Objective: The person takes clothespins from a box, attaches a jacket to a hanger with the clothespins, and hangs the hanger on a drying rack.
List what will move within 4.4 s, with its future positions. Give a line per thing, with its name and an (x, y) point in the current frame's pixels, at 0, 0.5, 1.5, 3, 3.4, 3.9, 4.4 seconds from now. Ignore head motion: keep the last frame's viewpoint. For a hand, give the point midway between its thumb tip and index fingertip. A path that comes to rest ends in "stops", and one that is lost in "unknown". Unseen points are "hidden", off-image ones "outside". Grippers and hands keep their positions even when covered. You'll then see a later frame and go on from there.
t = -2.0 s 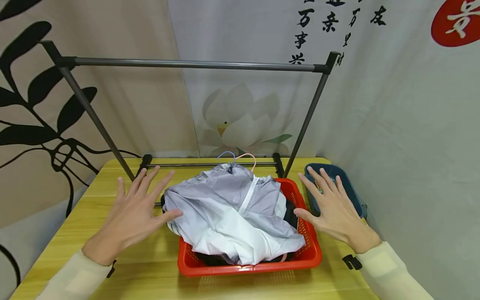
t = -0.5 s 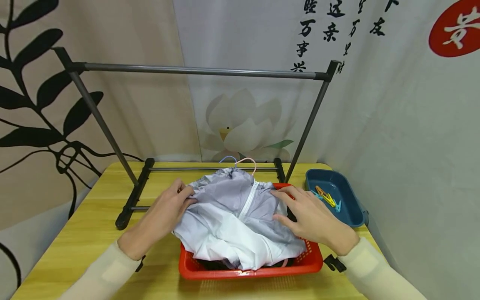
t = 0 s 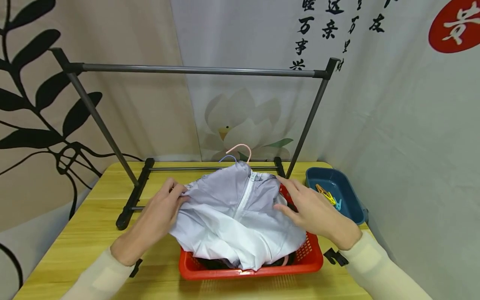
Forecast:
lavender and white jacket on a pink hanger: (236, 216) (235, 213) (236, 209) (232, 201) stops
left hand: (185, 197) (180, 192) (173, 182) (182, 172) (174, 171) (171, 183) (169, 182)
right hand: (272, 194) (277, 204) (281, 188) (277, 172) (279, 171) (283, 171) (286, 170)

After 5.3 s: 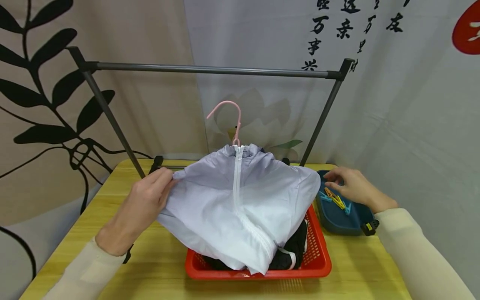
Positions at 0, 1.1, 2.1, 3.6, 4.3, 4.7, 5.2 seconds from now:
light blue clothespin: (325, 197) (325, 193) (326, 192) (340, 173) (302, 180) (272, 181) (238, 174)
right hand: (320, 182) (318, 198) (320, 195) (333, 170) (296, 174) (271, 180) (235, 175)

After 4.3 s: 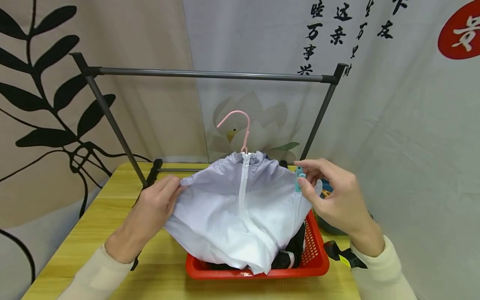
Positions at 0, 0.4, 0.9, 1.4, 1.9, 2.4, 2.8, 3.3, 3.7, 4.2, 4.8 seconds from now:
lavender and white jacket on a pink hanger: (242, 210) (242, 210) (242, 212) (242, 214) (242, 213) (241, 215) (239, 217) (237, 225) (236, 231) (234, 236) (228, 223)
light blue clothespin: (299, 179) (270, 180) (237, 173) (212, 168) (200, 171) (197, 181) (196, 180) (193, 179) (191, 179) (189, 179) (187, 180)
right hand: (293, 174) (269, 180) (235, 174) (206, 168) (195, 167) (192, 174) (187, 176) (184, 179) (187, 185) (197, 197) (217, 201)

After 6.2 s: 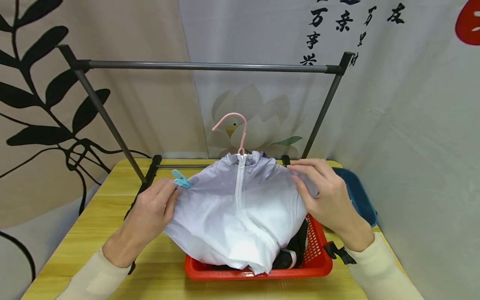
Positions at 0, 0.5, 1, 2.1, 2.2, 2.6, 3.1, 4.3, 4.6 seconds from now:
right hand: (287, 175) (301, 173) (316, 168) (322, 178) (322, 180) (324, 185) (325, 190) (327, 189) (329, 187)

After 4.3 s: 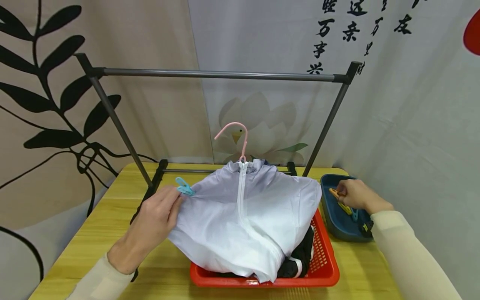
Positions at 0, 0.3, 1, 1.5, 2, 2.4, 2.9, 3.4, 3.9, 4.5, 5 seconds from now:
orange clothespin: (336, 194) (338, 193) (337, 191) (332, 191) (330, 188) (327, 186) (322, 183) (322, 185) (319, 182) (311, 184) (308, 185)
right hand: (333, 197) (335, 194) (334, 194) (328, 195) (327, 192) (326, 188) (323, 186) (324, 188) (321, 184) (311, 183) (305, 185)

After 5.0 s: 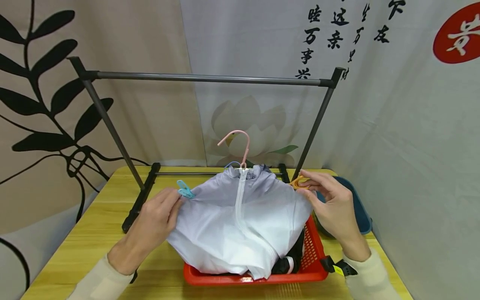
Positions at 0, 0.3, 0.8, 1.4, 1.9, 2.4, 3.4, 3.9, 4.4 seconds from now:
lavender and white jacket on a pink hanger: (240, 220) (240, 220) (240, 220) (241, 221) (241, 220) (242, 220) (243, 221) (243, 220) (248, 214)
light blue clothespin: (185, 190) (184, 190) (184, 190) (186, 192) (187, 192) (186, 191) (189, 190) (191, 188) (208, 168)
orange clothespin: (300, 182) (300, 181) (301, 183) (297, 187) (297, 184) (298, 186) (302, 193) (303, 191) (311, 184)
left hand: (180, 201) (180, 200) (180, 200) (181, 202) (182, 201) (183, 201) (185, 200) (186, 198) (171, 196)
right hand: (297, 183) (299, 180) (304, 181) (296, 184) (293, 180) (292, 190) (296, 202) (297, 198) (305, 196)

